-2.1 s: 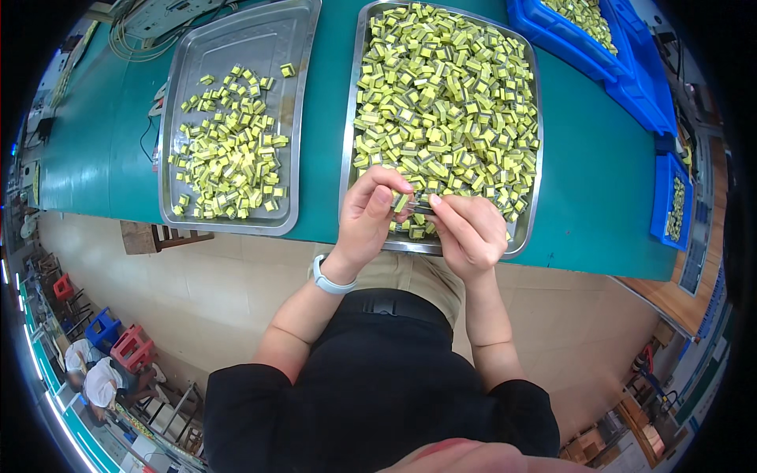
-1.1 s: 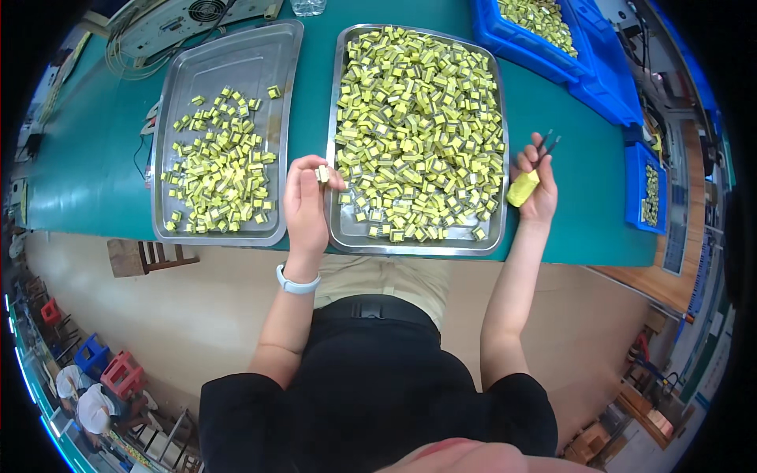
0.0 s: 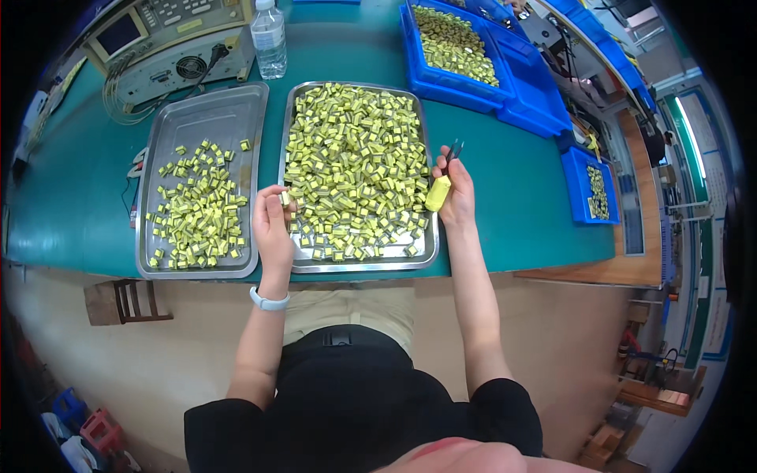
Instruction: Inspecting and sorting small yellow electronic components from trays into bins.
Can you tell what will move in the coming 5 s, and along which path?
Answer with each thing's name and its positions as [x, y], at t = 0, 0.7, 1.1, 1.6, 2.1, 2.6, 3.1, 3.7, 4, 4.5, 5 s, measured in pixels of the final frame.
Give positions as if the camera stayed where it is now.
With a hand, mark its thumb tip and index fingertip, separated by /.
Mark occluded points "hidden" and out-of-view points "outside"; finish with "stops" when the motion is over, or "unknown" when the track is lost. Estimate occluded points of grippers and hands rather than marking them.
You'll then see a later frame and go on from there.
black snips with yellow taped handle: [444, 180] [565, 323] [561, 341] [444, 283] [448, 253] [464, 248] [421, 237] [394, 232] stops
small yellow transformer component: [285, 199] [301, 217] [296, 221] [277, 220] [279, 220] [282, 223] [288, 215] [293, 208] hidden hidden hidden
left hand: [272, 194]/[285, 193] [291, 213]/[300, 212] [285, 217]/[294, 215] [263, 217]/[275, 210] [267, 216]/[281, 210] [272, 224]/[275, 217] [299, 210]/[297, 188] [303, 214]/[296, 201] [304, 205]/[303, 195] [306, 194]/[303, 191] [319, 190]/[317, 181]
right hand: [457, 163]/[446, 150] [488, 351]/[498, 344] [474, 358]/[492, 350] [459, 286]/[450, 270] [445, 240]/[430, 233] [457, 233]/[449, 223] [423, 226]/[422, 206] [387, 235]/[385, 213] [388, 233]/[386, 211] stops

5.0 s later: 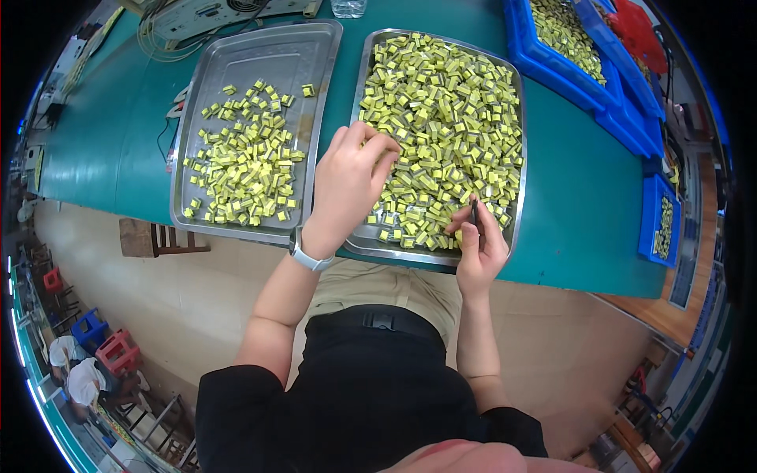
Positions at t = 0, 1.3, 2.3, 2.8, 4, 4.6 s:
small yellow transformer component: hidden hidden hidden [433, 184] [458, 185] [478, 196]
left hand: [392, 158]/[391, 148] [388, 150]/[388, 151] [413, 152]/[403, 159] [431, 172]/[427, 177] [386, 168]/[394, 168] [424, 193]/[428, 164]
right hand: [467, 223]/[473, 198] [468, 224]/[475, 198] [434, 207]/[463, 167] [436, 191]/[448, 160] [455, 200]/[482, 173] [474, 205]/[498, 187]

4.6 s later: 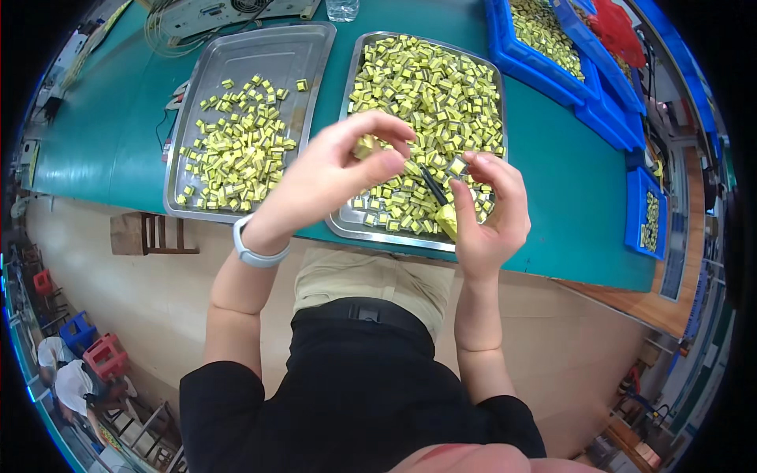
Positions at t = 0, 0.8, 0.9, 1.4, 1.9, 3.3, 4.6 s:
small yellow transformer component: [458, 168] [445, 166] [445, 166] [476, 132] [609, 49] [530, 130] [496, 150]
left hand: [406, 160]/[410, 139] [425, 174]/[423, 171] [423, 173]/[421, 171] [424, 107]/[419, 101] unknown
right hand: [455, 179]/[477, 157] [446, 181]/[464, 161] [445, 180]/[462, 160] [474, 149]/[498, 124] [594, 67]/[645, 57] [519, 147]/[569, 127] [489, 166]/[509, 145]

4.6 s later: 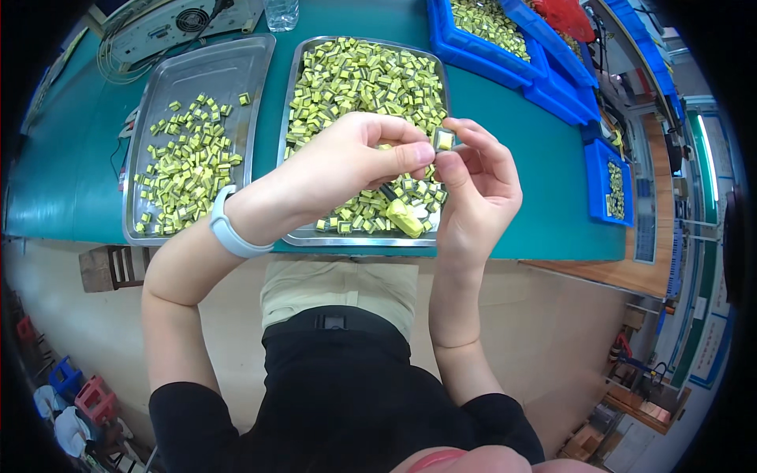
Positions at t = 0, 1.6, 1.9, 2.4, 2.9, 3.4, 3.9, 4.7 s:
black snips with yellow taped handle: [397, 208] [413, 210] [413, 210] [390, 215] [381, 214] [379, 214] [379, 214] [377, 221]
small yellow transformer component: [445, 141] [283, 206] [321, 192] [342, 201] [349, 201] [349, 202] [346, 197] [346, 211]
left hand: [433, 151]/[432, 167] [292, 211]/[294, 187] [327, 203]/[334, 180] [342, 210]/[345, 188] [346, 210]/[348, 189] [347, 211]/[349, 190] [337, 199]/[344, 188] [333, 193]/[352, 207]
right hand: [440, 157]/[458, 133] [410, 206]/[418, 194] [409, 209]/[418, 191] [382, 221]/[383, 199] [377, 218]/[378, 198] [379, 216]/[380, 198] [377, 218]/[381, 198] [378, 223]/[376, 202]

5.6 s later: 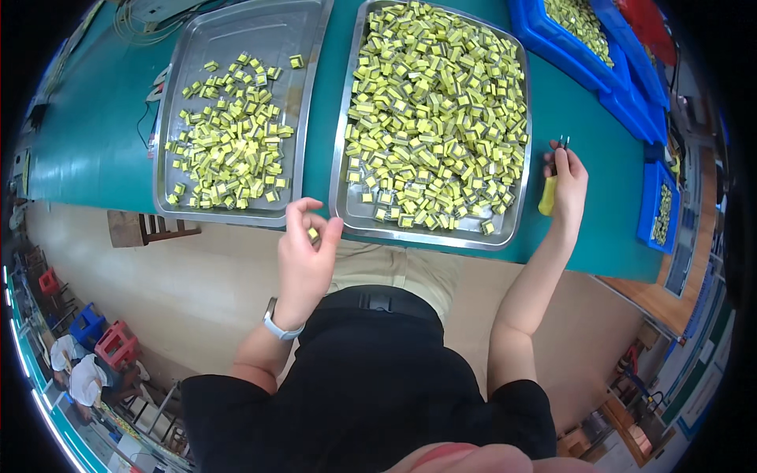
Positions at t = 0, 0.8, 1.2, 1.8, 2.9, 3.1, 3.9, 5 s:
black snips with yellow taped handle: [552, 180] [549, 129] [548, 130] [547, 128] [519, 198] [471, 213] [457, 209] [451, 214]
small yellow transformer component: [312, 234] [332, 244] hidden hidden [413, 188] [437, 201] [434, 200] [424, 205]
steel tray heaped with yellow components: [435, 121] [415, 110] [420, 107] [425, 106] [426, 123] stops
left hand: [341, 219]/[326, 207] [349, 220]/[343, 235] [345, 230]/[351, 251] [336, 237]/[335, 251] [410, 204]/[410, 183] [428, 213]/[438, 184] [425, 211]/[435, 189] [415, 194]/[427, 192]
right hand: [559, 147]/[550, 143] [535, 109]/[535, 107] [531, 112]/[534, 111] [539, 115]/[529, 121] [516, 197]/[519, 174] [469, 214]/[472, 195] [460, 215]/[463, 198] [455, 221]/[457, 201]

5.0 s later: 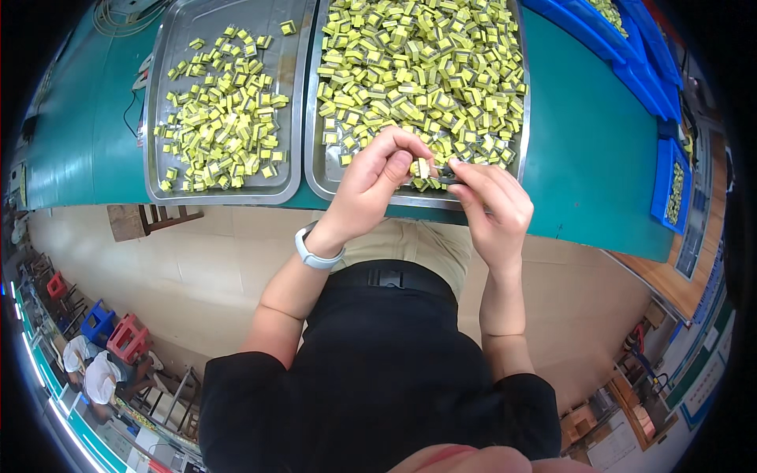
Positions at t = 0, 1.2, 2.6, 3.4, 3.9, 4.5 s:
black snips with yellow taped handle: [451, 177] [447, 173] [485, 178] stops
left hand: [410, 156]/[424, 154] [213, 112]/[223, 93] [319, 179]/[305, 174] [418, 187]/[423, 178] [422, 194]/[425, 184] [351, 241]/[357, 230]
right hand: [456, 185]/[456, 163] [452, 178]/[451, 159] [382, 165]/[386, 144] [474, 188]/[473, 180] [475, 204]/[473, 204] [390, 303]/[390, 279]

